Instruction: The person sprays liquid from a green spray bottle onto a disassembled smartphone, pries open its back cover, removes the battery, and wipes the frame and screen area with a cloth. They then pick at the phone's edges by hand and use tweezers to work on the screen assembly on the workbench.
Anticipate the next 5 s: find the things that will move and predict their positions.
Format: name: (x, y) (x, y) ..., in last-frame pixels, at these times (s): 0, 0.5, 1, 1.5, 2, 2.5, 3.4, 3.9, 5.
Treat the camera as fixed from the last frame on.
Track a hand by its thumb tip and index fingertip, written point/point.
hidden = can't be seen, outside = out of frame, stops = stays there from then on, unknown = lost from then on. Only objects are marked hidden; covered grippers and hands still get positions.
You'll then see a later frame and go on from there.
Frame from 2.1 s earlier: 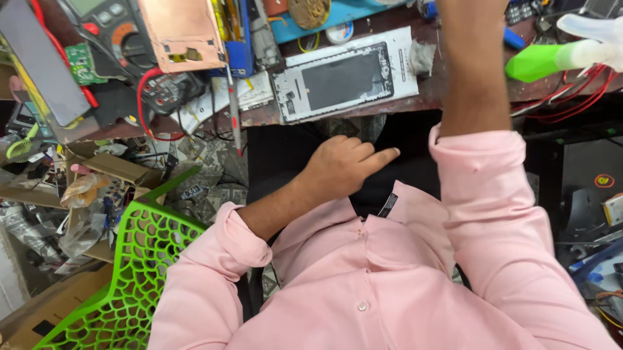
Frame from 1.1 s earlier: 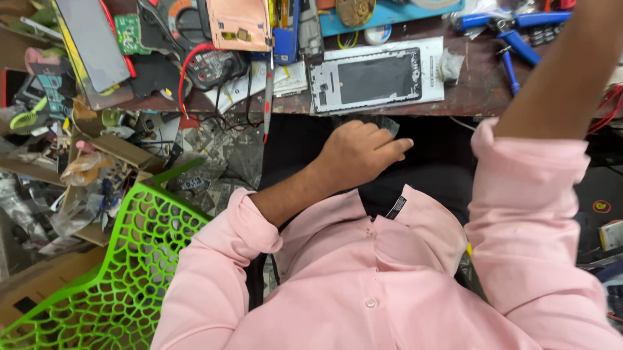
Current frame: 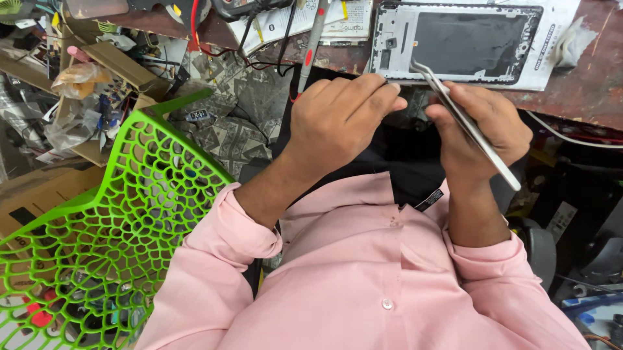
metal tweezers: (467, 124) (448, 122) (453, 119) (462, 116) (491, 91) (505, 73) (505, 57) (508, 59) (512, 54)
left hand: (405, 103)/(392, 85) (398, 93)/(389, 83) (399, 94)/(391, 85) (400, 94)/(390, 85) (402, 98)/(390, 93) (401, 97)/(389, 94) stops
right hand: (424, 107)/(453, 89) (417, 91)/(436, 92) (422, 85)/(438, 89) (430, 86)/(447, 87) (459, 82)/(472, 60) (448, 55)/(466, 56) (454, 43)/(473, 46) (457, 42)/(473, 45) (456, 38)/(473, 39)

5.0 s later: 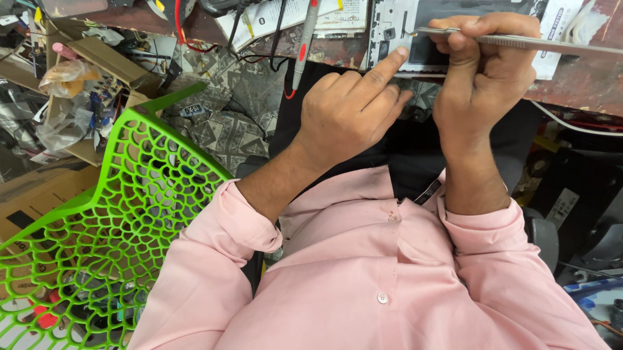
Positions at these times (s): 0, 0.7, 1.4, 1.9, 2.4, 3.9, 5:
metal tweezers: (518, 42) (517, 32) (516, 25) (513, 29) (521, 22) (495, 2) (443, 11)
right hand: (459, 26)/(476, 27) (460, 22)/(476, 28) (463, 19)/(480, 25) (460, 18)/(475, 25) (469, 17)/(485, 19) (462, 7)/outside (467, 8)/(461, 10)

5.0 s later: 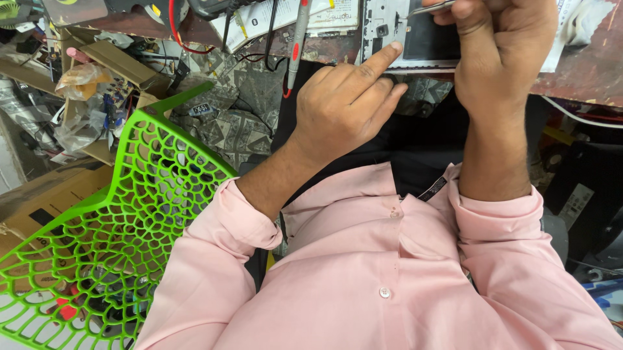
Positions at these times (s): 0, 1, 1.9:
metal tweezers: (438, 6) (484, 23) hidden
left hand: (400, 86)/(380, 88) (395, 84)/(391, 78) (393, 90)/(406, 85)
right hand: (462, 1)/(457, 3) (462, 42)/(468, 18) (453, 10)/(456, 8)

